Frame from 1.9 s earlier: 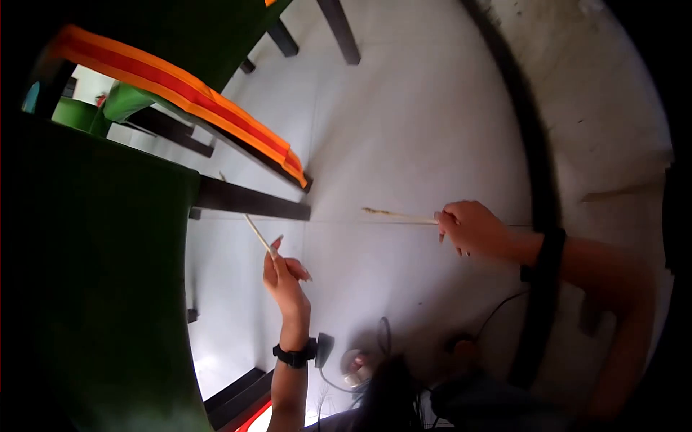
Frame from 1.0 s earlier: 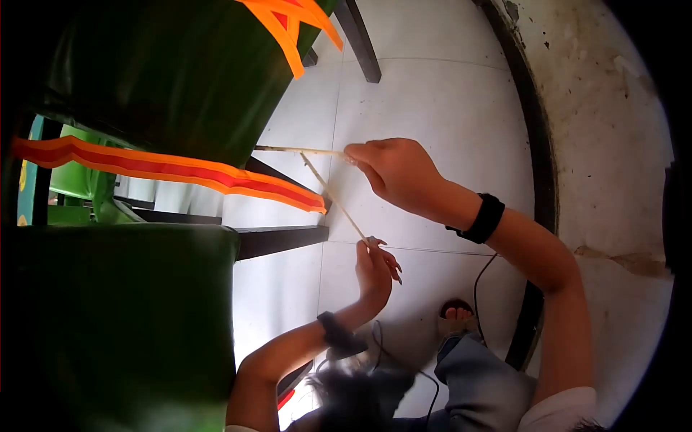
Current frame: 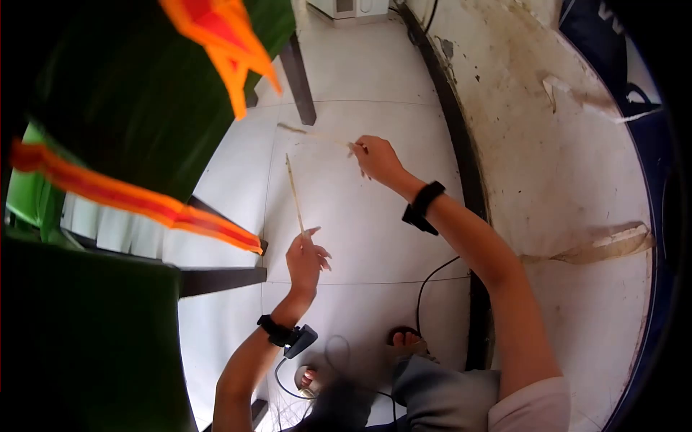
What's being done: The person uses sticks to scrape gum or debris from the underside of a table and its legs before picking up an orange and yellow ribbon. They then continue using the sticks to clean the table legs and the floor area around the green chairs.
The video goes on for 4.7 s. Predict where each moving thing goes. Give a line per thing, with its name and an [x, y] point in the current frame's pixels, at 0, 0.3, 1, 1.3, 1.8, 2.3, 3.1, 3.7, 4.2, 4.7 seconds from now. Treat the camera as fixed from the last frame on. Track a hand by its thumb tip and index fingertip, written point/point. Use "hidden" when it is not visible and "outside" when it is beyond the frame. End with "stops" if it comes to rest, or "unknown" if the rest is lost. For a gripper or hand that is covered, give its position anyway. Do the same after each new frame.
thin wooden stick: [294, 194] [270, 117] [288, 137] [279, 122] [290, 168] [285, 129] [269, 150] [284, 172] [275, 163] [281, 172]
wooden stick with thick dusty tip: [316, 136] [302, 60] [305, 84] [311, 93] [322, 130] [341, 101] [307, 105] [289, 132] [352, 117] [299, 139]
left hand: [307, 232]/[320, 230] [291, 148]/[299, 139] [300, 162]/[307, 159] [292, 152]/[301, 147] [296, 187]/[304, 186] [298, 151]/[305, 148] [280, 171]/[290, 170] [289, 194]/[296, 191] [281, 188]/[288, 183] [287, 199]/[295, 195]
right hand: [353, 143]/[355, 157] [331, 67]/[334, 74] [337, 93]/[336, 109] [342, 97]/[344, 109] [364, 131]/[363, 143] [352, 130]/[344, 138] [301, 136]/[291, 150] [316, 152]/[322, 162] [350, 140]/[348, 155] [304, 154]/[306, 171]

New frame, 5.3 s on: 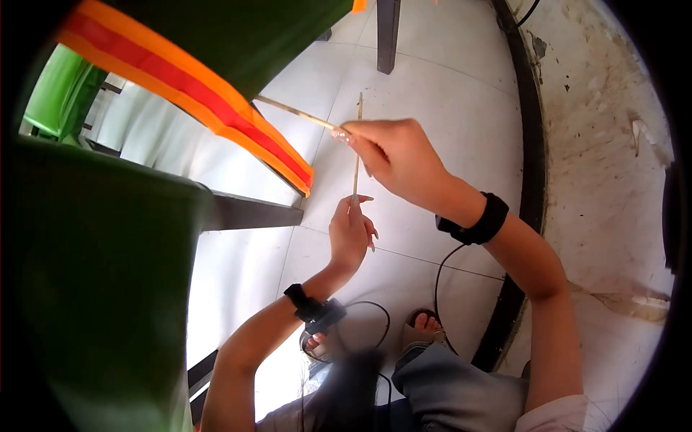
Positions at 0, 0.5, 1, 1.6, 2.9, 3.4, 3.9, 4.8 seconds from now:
thin wooden stick: [358, 151] [380, 191] [386, 218] outside [548, 89] [381, 197] [370, 187] [372, 217]
wooden stick with thick dusty tip: [294, 111] [360, 127] [393, 92] [414, 134] [447, 209] [365, 267] [305, 63] [348, 121]
green chair with dark legs: [243, 38] [243, 38] [243, 38] outside outside [171, 86] stops
orange and red apron ribbon: [205, 99] [205, 99] [205, 99] [140, 35] [438, 19] [255, 127] [262, 122] [262, 122]
left hand: [357, 201]/[370, 205] [356, 253]/[361, 249] [315, 275]/[322, 265] [263, 92]/[273, 93] [501, 94]/[503, 102] [341, 218]/[343, 229] [340, 224]/[348, 243] [339, 237]/[348, 254]
right hand: [353, 138]/[355, 144] [406, 146]/[408, 151] [431, 120]/[424, 137] [445, 166]/[435, 182] [437, 262]/[428, 270] [440, 244]/[447, 256] [348, 94]/[345, 113] [384, 118]/[395, 134]

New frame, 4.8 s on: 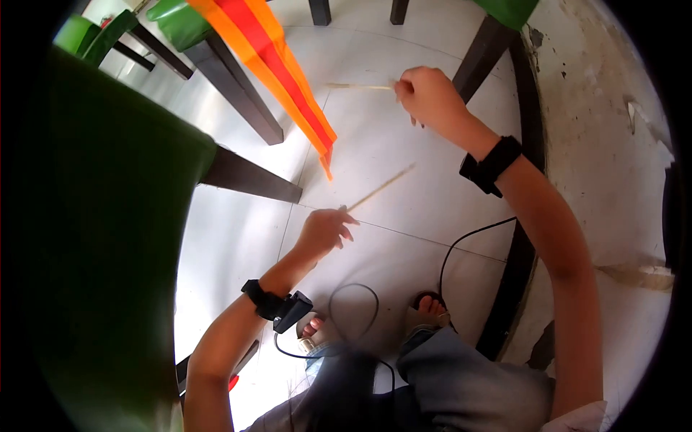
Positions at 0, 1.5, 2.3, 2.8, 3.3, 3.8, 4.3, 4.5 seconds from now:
thin wooden stick: [381, 188] [352, 26] [304, 73] [322, 64] outside [284, 38] [360, 46] [361, 51]
wooden stick with thick dusty tip: [359, 86] [409, 41] [397, 60] [391, 70] [420, 81] [414, 82] [411, 84] [414, 76]
left hand: [346, 209]/[355, 228] [321, 59]/[332, 63] [306, 113]/[317, 112] [336, 89]/[334, 90] [227, 0]/outside [262, 51]/[261, 53] [330, 54]/[340, 63] [335, 71]/[344, 77]
right hand: [395, 84]/[405, 101] [441, 82]/[435, 102] outside/[331, 2] [415, 87]/[407, 105] [441, 104]/[433, 120] stops

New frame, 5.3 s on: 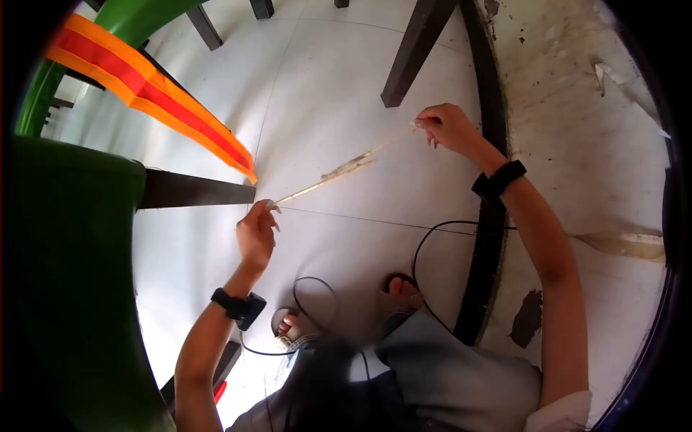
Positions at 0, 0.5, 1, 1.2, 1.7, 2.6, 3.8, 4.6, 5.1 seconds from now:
thin wooden stick: [322, 181] [317, 185] [306, 176] [308, 182] [301, 172] hidden hidden hidden hidden
wooden stick with thick dusty tip: [370, 152] [377, 143] [386, 168] [378, 151] [376, 132] hidden hidden hidden hidden
left hand: [264, 212]/[274, 208] [254, 209]/[264, 204] [250, 209]/[260, 207] [249, 209]/[259, 207] [248, 207]/[256, 205] outside/[260, 1] unknown
right hand: [421, 121]/[421, 128] [437, 127]/[437, 137] [438, 136]/[438, 145] [440, 133]/[439, 142] [439, 122]/[435, 131] [521, 6]/[505, 21] unknown

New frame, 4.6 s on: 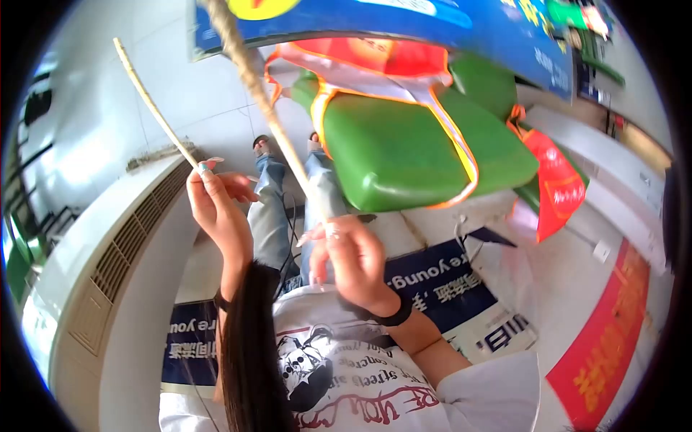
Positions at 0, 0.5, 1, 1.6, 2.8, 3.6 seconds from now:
thin wooden stick: [154, 108] [138, 87] [213, 11] outside outside outside
wooden stick with thick dusty tip: [259, 97] [167, 85] outside outside outside outside
left hand: [209, 172]/[221, 162] [157, 124]/[169, 115] [181, 33]/[191, 37] [159, 3]/[163, 2] outside unknown
right hand: [336, 232]/[320, 235] [194, 140]/[188, 156] [156, 10]/[148, 23] outside outside outside

